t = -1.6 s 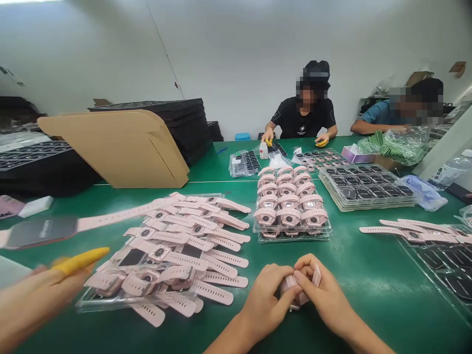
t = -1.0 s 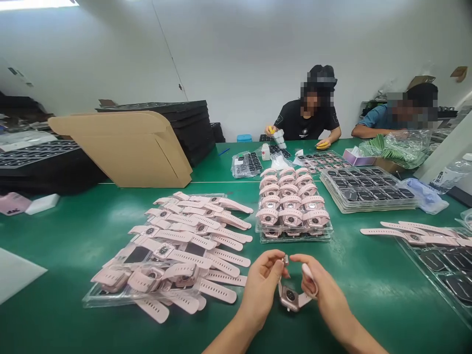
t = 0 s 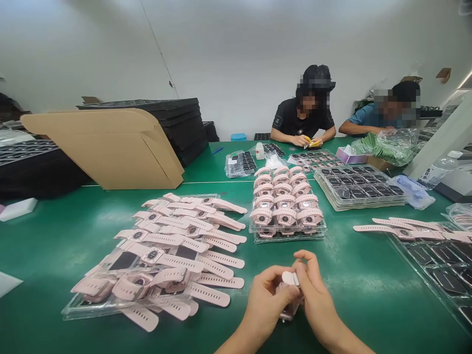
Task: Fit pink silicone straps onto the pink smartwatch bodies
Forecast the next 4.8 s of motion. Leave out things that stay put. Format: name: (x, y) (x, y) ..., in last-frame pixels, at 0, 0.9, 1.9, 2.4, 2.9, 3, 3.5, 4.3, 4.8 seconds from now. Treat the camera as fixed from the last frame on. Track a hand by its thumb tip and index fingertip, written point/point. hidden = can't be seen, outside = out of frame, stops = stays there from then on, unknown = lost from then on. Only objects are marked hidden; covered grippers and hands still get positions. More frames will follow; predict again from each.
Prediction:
pink smartwatch with strap: (290, 299) (303, 315) (291, 282) (293, 281) (278, 285) (280, 286) (282, 289) (289, 293) (292, 291)
left hand: (300, 287)/(296, 276) (315, 302)/(313, 311) (284, 280)/(297, 277) (284, 283)/(301, 278) (282, 271)/(279, 263) (284, 272)/(274, 252) (281, 270)/(270, 274) (287, 280)/(284, 269) (288, 280)/(285, 269)
right hand: (298, 262)/(289, 261) (313, 247)/(308, 252) (297, 258)/(296, 269) (295, 261)/(293, 273) (287, 284)/(274, 260) (288, 283)/(273, 265) (289, 286)/(278, 276) (296, 296)/(286, 282) (302, 294)/(289, 276)

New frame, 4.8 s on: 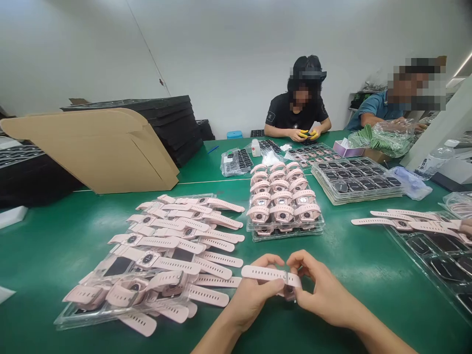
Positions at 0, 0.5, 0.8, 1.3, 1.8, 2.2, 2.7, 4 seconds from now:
pink smartwatch with strap: (290, 288) (292, 288) (288, 288) (291, 283) (291, 277) (289, 281) (292, 280) (290, 274)
left hand: (285, 279)/(282, 267) (290, 282)/(281, 265) (299, 295)/(295, 273) (290, 274)/(291, 264) (283, 268)/(285, 261) (286, 276)/(288, 261) (286, 278)/(287, 266) (283, 269)/(283, 260)
right hand: (301, 291)/(287, 274) (290, 277)/(284, 273) (289, 275)/(281, 263) (298, 268)/(284, 254) (303, 260)/(293, 266) (298, 269)/(290, 270) (297, 265)/(291, 268) (297, 263)/(290, 267)

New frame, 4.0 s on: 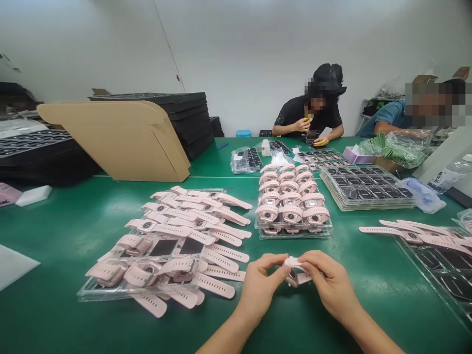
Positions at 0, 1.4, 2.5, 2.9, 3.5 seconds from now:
pink smartwatch with strap: (296, 272) (296, 274) (300, 278) (304, 287) (310, 290)
left hand: (290, 267)/(290, 259) (294, 272)/(293, 264) (296, 272)/(300, 267) (289, 270)/(299, 266) (293, 278)/(296, 289)
right hand: (305, 263)/(297, 266) (303, 266)/(297, 267) (303, 266)/(297, 270) (302, 259)/(299, 270) (297, 278)/(297, 281)

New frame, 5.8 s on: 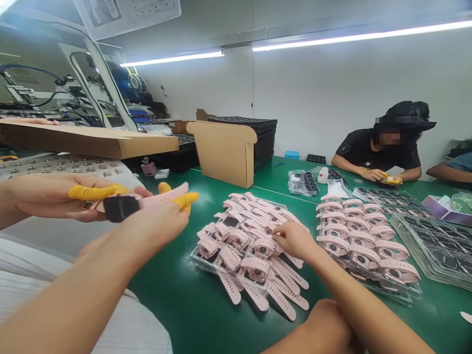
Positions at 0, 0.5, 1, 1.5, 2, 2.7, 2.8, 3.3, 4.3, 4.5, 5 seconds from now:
pink smartwatch with strap: hidden hidden (309, 225) (349, 309) (365, 329) (380, 339) (380, 345) (376, 348) (387, 347) (388, 348) (381, 353)
right hand: (277, 234)/(273, 238) (267, 235)/(270, 230) (305, 225)/(305, 228) (420, 352)/(362, 300) (389, 313)/(386, 334) (381, 308)/(376, 307) (381, 309)/(376, 316) (414, 314)/(379, 296) (402, 309)/(388, 311) (407, 305)/(386, 297) (392, 313)/(370, 315)

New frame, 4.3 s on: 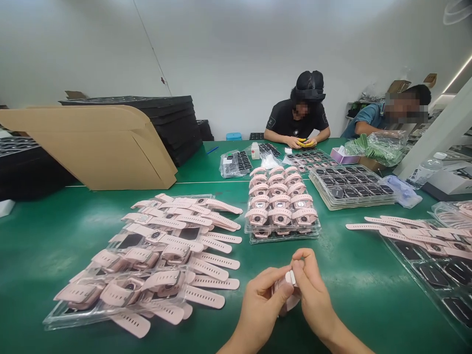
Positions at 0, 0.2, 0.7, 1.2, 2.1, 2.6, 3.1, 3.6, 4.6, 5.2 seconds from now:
pink smartwatch with strap: (286, 298) (287, 298) (279, 309) (279, 304) (282, 299) (288, 301) (284, 324) (290, 322) (287, 281) (279, 287)
left hand: (293, 283)/(295, 269) (297, 287)/(299, 274) (288, 278)/(296, 274) (281, 265)/(286, 264) (275, 266)/(282, 262) (300, 287)/(302, 275) (298, 285)/(303, 305) (306, 299)/(306, 316) (278, 281)/(290, 276) (278, 267)/(277, 265)
right hand: (295, 259)/(292, 263) (299, 254)/(291, 251) (284, 270)/(273, 279) (314, 265)/(311, 262) (297, 262)/(297, 272) (300, 265)/(294, 265) (292, 262)/(290, 271) (296, 244)/(293, 252) (293, 263)/(280, 270) (282, 289)/(277, 268)

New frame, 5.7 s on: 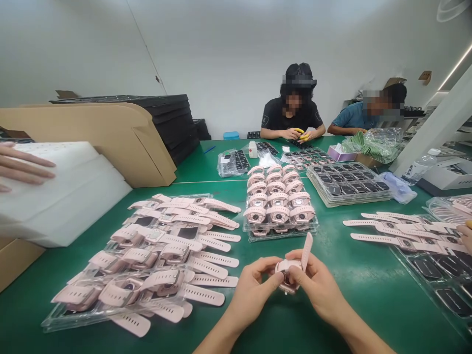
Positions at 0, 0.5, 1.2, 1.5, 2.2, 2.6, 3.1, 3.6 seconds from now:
pink smartwatch with strap: (288, 279) (283, 280) (277, 276) (277, 277) (278, 276) (277, 278) (272, 279) (276, 279)
left hand: (285, 271)/(289, 264) (277, 260)/(285, 259) (282, 273)/(283, 267) (283, 271)/(282, 270) (282, 271)/(287, 279) (282, 272)/(282, 281) (283, 271)/(282, 276) (277, 268)/(271, 265)
right hand: (289, 263)/(285, 259) (285, 289)/(278, 245) (289, 262)/(283, 277) (290, 263)/(285, 275) (292, 262)/(288, 268) (290, 259)/(289, 266) (282, 276)/(274, 276) (289, 279)/(280, 261)

